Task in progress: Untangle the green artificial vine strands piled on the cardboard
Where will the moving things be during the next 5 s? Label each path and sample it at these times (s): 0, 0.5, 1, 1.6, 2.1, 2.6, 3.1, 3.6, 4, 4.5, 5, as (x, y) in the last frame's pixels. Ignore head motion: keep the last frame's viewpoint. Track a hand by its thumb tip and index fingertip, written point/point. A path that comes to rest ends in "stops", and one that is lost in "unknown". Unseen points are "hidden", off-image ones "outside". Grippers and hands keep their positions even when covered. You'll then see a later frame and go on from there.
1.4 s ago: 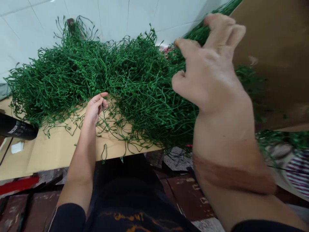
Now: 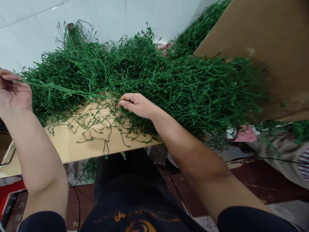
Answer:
small tangle of green vine strands: (102, 121) (102, 121) (103, 118) (110, 117) (106, 121) (100, 124) (103, 117) (109, 122) (110, 116) (103, 120) (108, 118)
right hand: (119, 103)/(119, 108) (119, 98)/(119, 96) (90, 138)/(88, 130) (116, 125)/(112, 120) (110, 131)/(106, 117) (87, 114)/(91, 116) (105, 107)/(108, 111) (114, 118)/(113, 121) (113, 111)/(115, 103) (109, 117)/(110, 119) (113, 119)/(115, 124)

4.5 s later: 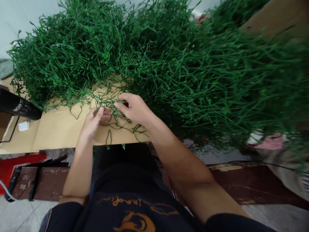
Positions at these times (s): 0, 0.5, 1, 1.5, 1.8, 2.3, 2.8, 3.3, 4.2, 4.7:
small tangle of green vine strands: (109, 106) (114, 105) (117, 106) (116, 103) (116, 102) (111, 101) (113, 99) (113, 104) (112, 100) (113, 97)
left hand: (105, 106)/(106, 109) (107, 87)/(115, 91) (111, 89)/(114, 93) (111, 90)/(118, 89) (112, 90)/(120, 87) (107, 88)/(112, 89) (110, 87)/(118, 83) (109, 85)/(116, 86) (101, 83)/(116, 80) (105, 83)/(115, 81)
right hand: (115, 104)/(116, 106) (120, 107)/(121, 113) (119, 116)/(121, 124) (187, 53)/(227, 10) (115, 97)/(119, 92) (114, 103)/(117, 111) (114, 101)/(115, 106) (118, 108)/(125, 114) unknown

